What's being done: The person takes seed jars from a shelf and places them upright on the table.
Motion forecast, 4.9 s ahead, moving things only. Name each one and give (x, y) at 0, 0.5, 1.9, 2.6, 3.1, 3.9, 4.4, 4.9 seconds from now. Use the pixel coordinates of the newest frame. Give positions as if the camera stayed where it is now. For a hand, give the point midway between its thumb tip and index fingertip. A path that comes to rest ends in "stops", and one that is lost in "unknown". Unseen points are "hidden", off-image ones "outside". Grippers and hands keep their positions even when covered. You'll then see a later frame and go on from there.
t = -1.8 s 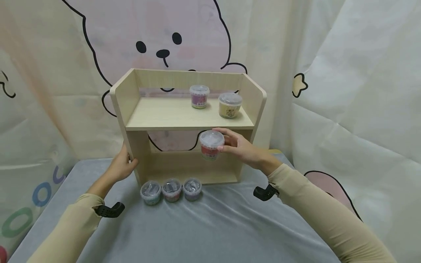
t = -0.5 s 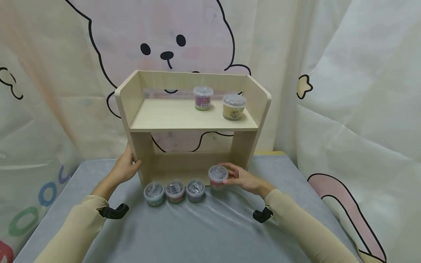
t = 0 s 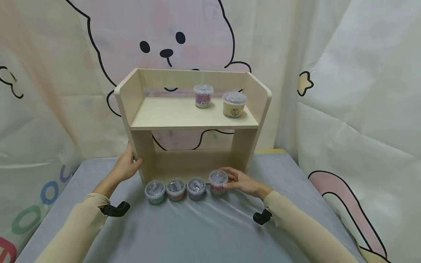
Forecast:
right hand: (224, 179) (222, 182) (222, 182) (224, 163) (215, 148) (210, 99) (211, 91) (208, 89)

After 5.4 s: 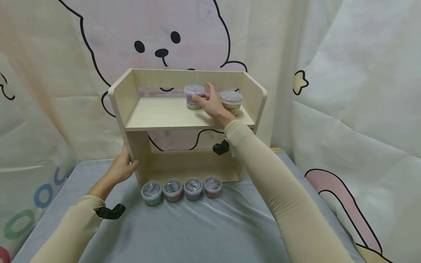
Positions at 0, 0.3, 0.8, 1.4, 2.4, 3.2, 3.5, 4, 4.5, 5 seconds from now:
seed jar with purple label: (194, 96) (192, 98) (193, 98) (193, 99) (190, 100) (199, 107) (202, 114) (213, 133) (220, 142) (223, 153)
right hand: (202, 88) (197, 91) (197, 92) (196, 93) (195, 94) (204, 102) (208, 109) (220, 128) (225, 140) (229, 149)

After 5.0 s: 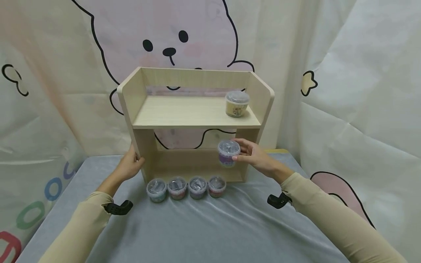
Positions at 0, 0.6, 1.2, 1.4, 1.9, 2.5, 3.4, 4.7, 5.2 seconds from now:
seed jar with purple label: (228, 153) (232, 161) (236, 172) (237, 175) (237, 182) (236, 184) stops
right hand: (235, 150) (238, 159) (243, 171) (243, 174) (243, 181) (242, 183) (245, 178) (249, 141) (253, 115)

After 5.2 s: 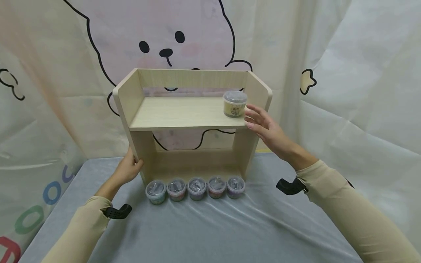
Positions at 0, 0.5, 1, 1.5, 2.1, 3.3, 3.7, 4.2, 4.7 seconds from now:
larger seed jar with yellow label: (235, 104) (235, 104) (233, 104) (232, 105) (227, 107) (239, 128) (244, 141) (251, 155) (253, 164)
right hand: (251, 115) (250, 96) (244, 96) (238, 99) (234, 99) (247, 122) (253, 137) (259, 153) (260, 161)

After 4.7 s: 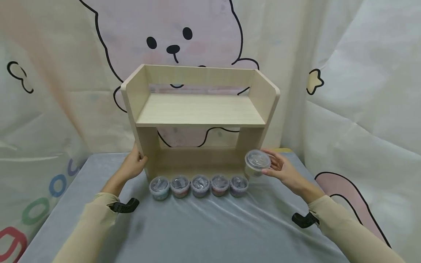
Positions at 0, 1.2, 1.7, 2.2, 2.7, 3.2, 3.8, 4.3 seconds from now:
larger seed jar with yellow label: (257, 164) (262, 180) (259, 185) stops
right hand: (265, 161) (271, 179) (268, 184) (268, 185) (269, 185) (269, 185) (273, 175) (271, 170)

